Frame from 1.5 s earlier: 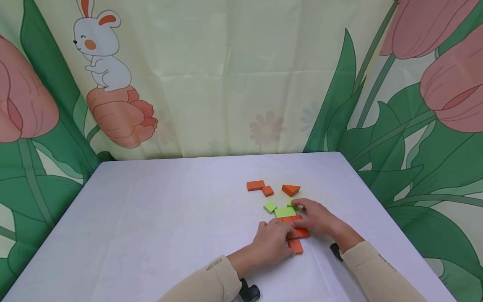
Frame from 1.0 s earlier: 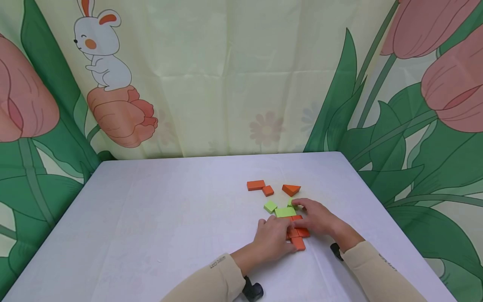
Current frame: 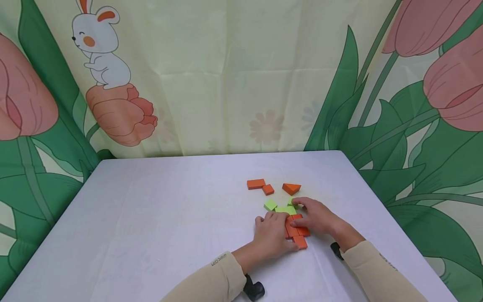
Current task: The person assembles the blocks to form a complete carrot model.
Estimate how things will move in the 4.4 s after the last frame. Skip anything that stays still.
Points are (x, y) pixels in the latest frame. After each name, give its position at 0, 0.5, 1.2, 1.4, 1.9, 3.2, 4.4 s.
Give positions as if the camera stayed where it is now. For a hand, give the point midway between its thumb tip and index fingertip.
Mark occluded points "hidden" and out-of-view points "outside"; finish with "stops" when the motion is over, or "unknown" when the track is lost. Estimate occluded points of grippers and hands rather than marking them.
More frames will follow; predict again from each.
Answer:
small orange square block: (268, 190) (268, 190) (268, 190) (268, 189) (268, 191) (249, 216) (290, 244)
left hand: (297, 233) (298, 232) (273, 192) (273, 191) (272, 192) (251, 218) (292, 247)

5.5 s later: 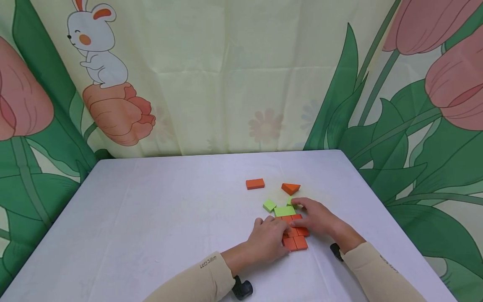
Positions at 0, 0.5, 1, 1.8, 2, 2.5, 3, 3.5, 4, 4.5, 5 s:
orange rectangular block: (255, 184) (255, 184) (256, 183) (254, 187) (260, 193) (271, 221) (294, 245) (300, 259) stops
left hand: (293, 244) (276, 202) (255, 185) (253, 190) (257, 196) (269, 223) (290, 248) (299, 262) (296, 258) (297, 258) (304, 267)

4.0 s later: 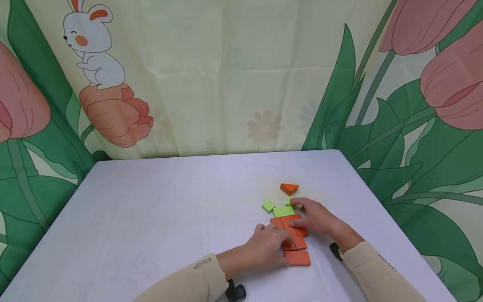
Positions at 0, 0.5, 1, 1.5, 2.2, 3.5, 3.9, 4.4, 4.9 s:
orange triangular block: (289, 189) (289, 189) (289, 189) (289, 189) (289, 189) (289, 189) (289, 189) (289, 190) (294, 199)
left hand: (295, 258) (296, 258) (302, 266) (303, 267) (286, 223) (279, 218) stops

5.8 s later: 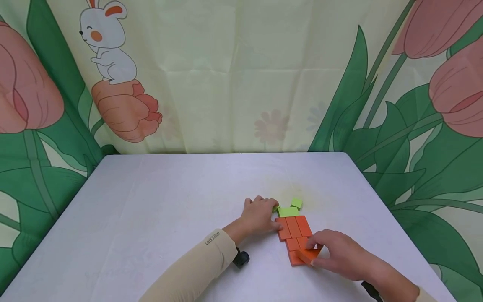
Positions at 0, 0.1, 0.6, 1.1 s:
orange triangular block: (308, 256) (308, 260) (308, 267) hidden
right hand: (311, 260) (311, 265) (310, 271) unknown

